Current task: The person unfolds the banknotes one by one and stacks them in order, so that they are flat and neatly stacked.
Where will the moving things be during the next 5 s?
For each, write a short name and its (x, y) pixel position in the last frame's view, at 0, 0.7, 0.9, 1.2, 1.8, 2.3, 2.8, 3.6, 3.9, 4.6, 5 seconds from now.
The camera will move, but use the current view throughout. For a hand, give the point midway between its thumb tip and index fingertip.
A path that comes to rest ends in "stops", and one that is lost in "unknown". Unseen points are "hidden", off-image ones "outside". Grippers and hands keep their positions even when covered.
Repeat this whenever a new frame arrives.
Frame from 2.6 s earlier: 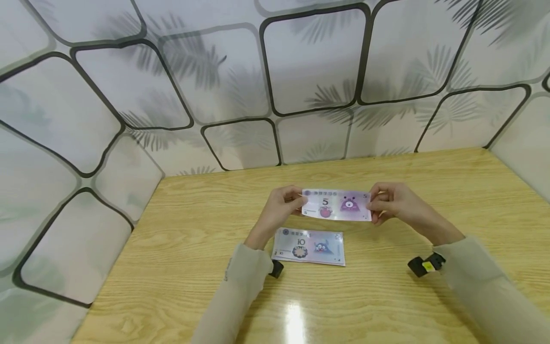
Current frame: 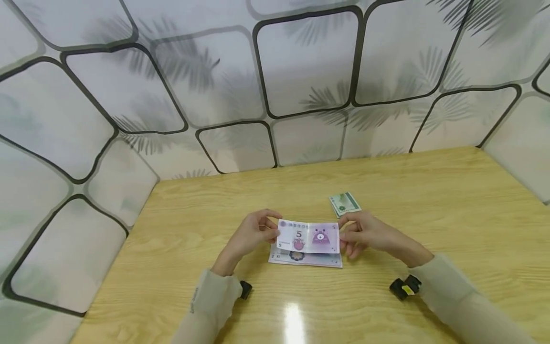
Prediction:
left hand: (280, 224) (280, 232) (280, 234) (280, 234) (286, 215) (301, 203) (313, 201) (323, 202) (328, 202) (333, 201) (332, 198)
right hand: (337, 234) (337, 241) (337, 242) (337, 243) (360, 209) (366, 203) (366, 201) (362, 201) (360, 201) (355, 203) (355, 193)

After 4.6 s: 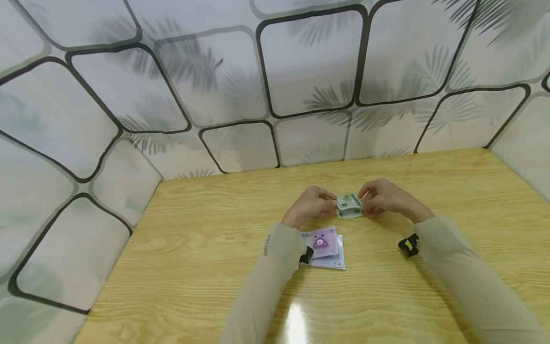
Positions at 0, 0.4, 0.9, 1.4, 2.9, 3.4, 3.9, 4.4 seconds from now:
green 2 banknote: (349, 205) (346, 204) (341, 180) (339, 180) (329, 190) (325, 196) (320, 200) (317, 206)
left hand: (336, 202) (335, 199) (317, 187) (314, 188) (298, 188) (294, 193) (290, 197) (288, 200)
right hand: (359, 204) (359, 194) (364, 178) (365, 177) (357, 189) (353, 195) (348, 199) (347, 204)

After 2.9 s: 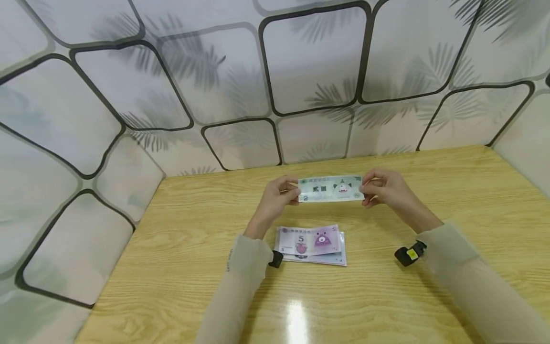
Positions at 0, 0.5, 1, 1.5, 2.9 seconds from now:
green 2 banknote: (331, 188) (327, 194) (322, 198) (319, 204) (312, 231)
left hand: (300, 186) (296, 191) (292, 195) (290, 197) (286, 222)
right hand: (359, 188) (355, 193) (350, 197) (349, 203) (336, 223)

